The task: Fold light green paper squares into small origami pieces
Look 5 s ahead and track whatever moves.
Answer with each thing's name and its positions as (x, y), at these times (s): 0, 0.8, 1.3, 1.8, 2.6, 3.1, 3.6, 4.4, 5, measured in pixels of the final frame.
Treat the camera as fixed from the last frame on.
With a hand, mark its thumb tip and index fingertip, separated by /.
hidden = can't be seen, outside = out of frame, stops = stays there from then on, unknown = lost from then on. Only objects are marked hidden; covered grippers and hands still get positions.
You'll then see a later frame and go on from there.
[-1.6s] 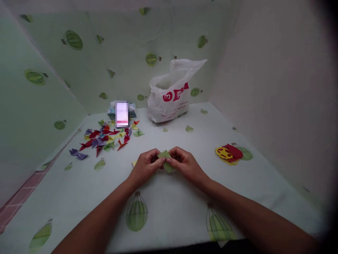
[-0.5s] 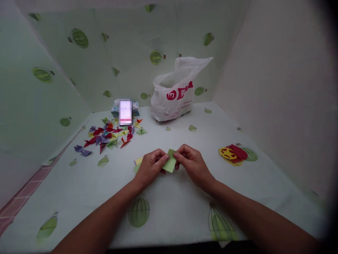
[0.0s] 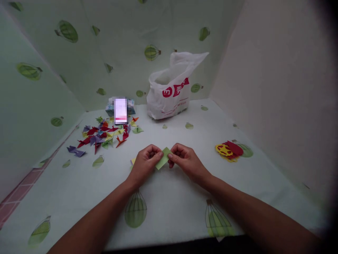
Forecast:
light green origami paper: (163, 159) (161, 160) (164, 162) (166, 164) (165, 166) (167, 164) (171, 163) stops
left hand: (165, 153)/(161, 156) (162, 154)/(162, 153) (163, 156)/(164, 157) (166, 154)/(164, 153) (167, 156)/(163, 155) (168, 156)/(165, 158) (167, 159)/(169, 156) (165, 157)/(166, 163) (165, 155)/(168, 162)
right hand: (167, 154)/(173, 157) (170, 156)/(168, 155) (173, 156)/(171, 155) (174, 157)/(173, 156) (168, 152)/(169, 160) (169, 152)/(173, 163) (167, 155)/(172, 164) (169, 157)/(169, 157) (173, 159)/(173, 159)

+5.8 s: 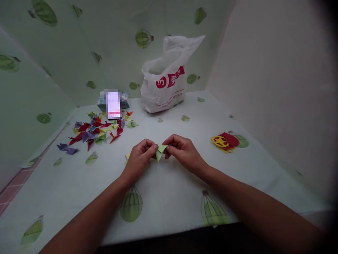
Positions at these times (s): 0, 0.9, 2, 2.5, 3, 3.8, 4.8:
right hand: (165, 148)/(165, 147) (163, 148)/(165, 154) (163, 147)/(166, 152) (162, 148)/(165, 152) (162, 149)/(164, 153) (160, 150)/(164, 153) (158, 155)/(163, 159)

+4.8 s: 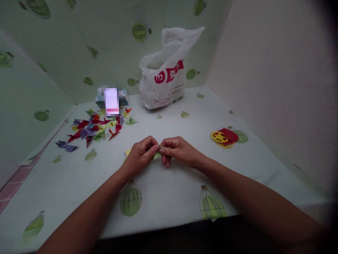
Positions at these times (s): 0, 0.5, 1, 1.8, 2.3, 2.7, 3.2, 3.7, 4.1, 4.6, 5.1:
light green origami paper: (157, 153) (156, 147) (157, 146) (157, 147) (163, 147) (162, 146) (164, 148) (164, 146) (164, 147) (162, 149) (161, 149)
left hand: (159, 147)/(156, 151) (154, 141)/(151, 147) (155, 141)/(152, 151) (156, 141)/(155, 154) (160, 146)/(157, 144) (162, 151)/(159, 144) (167, 155)/(162, 148) (164, 150)/(159, 147) (162, 154)/(161, 147) (155, 151)/(159, 150) (158, 151)/(154, 145)
right hand: (157, 150)/(161, 155) (159, 144)/(163, 151) (156, 150)/(160, 153) (156, 150)/(160, 153) (165, 150)/(164, 150) (167, 150)/(167, 149) (169, 152)/(167, 149) (168, 149)/(164, 148) (168, 150)/(164, 147) (167, 150)/(163, 149) (167, 150)/(161, 151)

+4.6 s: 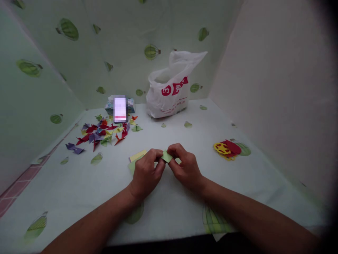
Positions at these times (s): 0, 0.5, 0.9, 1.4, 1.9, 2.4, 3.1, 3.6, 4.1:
light green origami paper: (166, 157) (166, 156) (166, 159) (169, 160) (168, 161) (171, 159) (165, 157) (164, 149) (168, 150)
left hand: (160, 158)/(163, 157) (163, 158)/(160, 152) (163, 150)/(164, 147) (164, 151)/(165, 151) (165, 152)/(165, 155) (165, 152)/(165, 155) (163, 152)/(162, 156) (160, 148)/(159, 150) (167, 154)/(164, 154)
right hand: (172, 158)/(168, 156) (172, 157)/(166, 158) (172, 158)/(165, 160) (171, 157)/(168, 160) (170, 156)/(166, 160) (172, 157)/(167, 157) (171, 157)/(165, 152) (169, 147)/(169, 149) (171, 145)/(171, 149)

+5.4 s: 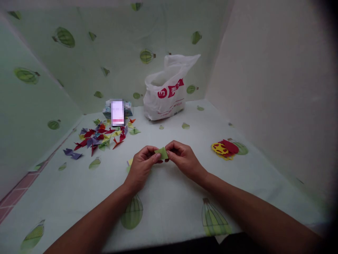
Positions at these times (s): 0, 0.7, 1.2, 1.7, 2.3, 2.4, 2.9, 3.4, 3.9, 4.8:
left hand: (161, 154)/(159, 152) (161, 155)/(158, 153) (163, 155)/(158, 153) (164, 155)/(161, 159) (163, 156)/(161, 160) (163, 155)/(161, 160) (162, 154)/(160, 160) (161, 153)/(160, 157) (159, 152)/(157, 155) (158, 150)/(156, 153)

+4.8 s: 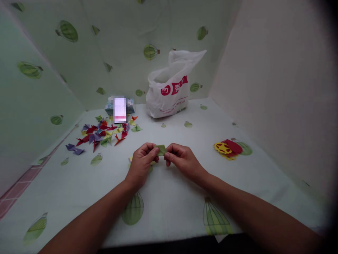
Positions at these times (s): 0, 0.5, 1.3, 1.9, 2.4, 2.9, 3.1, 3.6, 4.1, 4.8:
left hand: (160, 148)/(158, 150) (160, 147)/(157, 150) (164, 151)/(160, 153) (162, 149)/(160, 152) (167, 155)/(162, 160) (163, 150)/(161, 156) (164, 152)/(163, 158) (164, 151)/(157, 148) stops
right hand: (164, 153)/(167, 159) (164, 151)/(166, 157) (166, 149)/(167, 153) (167, 149)/(169, 152) (166, 150)/(169, 154) (165, 150)/(170, 155) (164, 151)/(169, 157) (165, 150)/(169, 153) (165, 150)/(168, 152) (166, 150)/(167, 145)

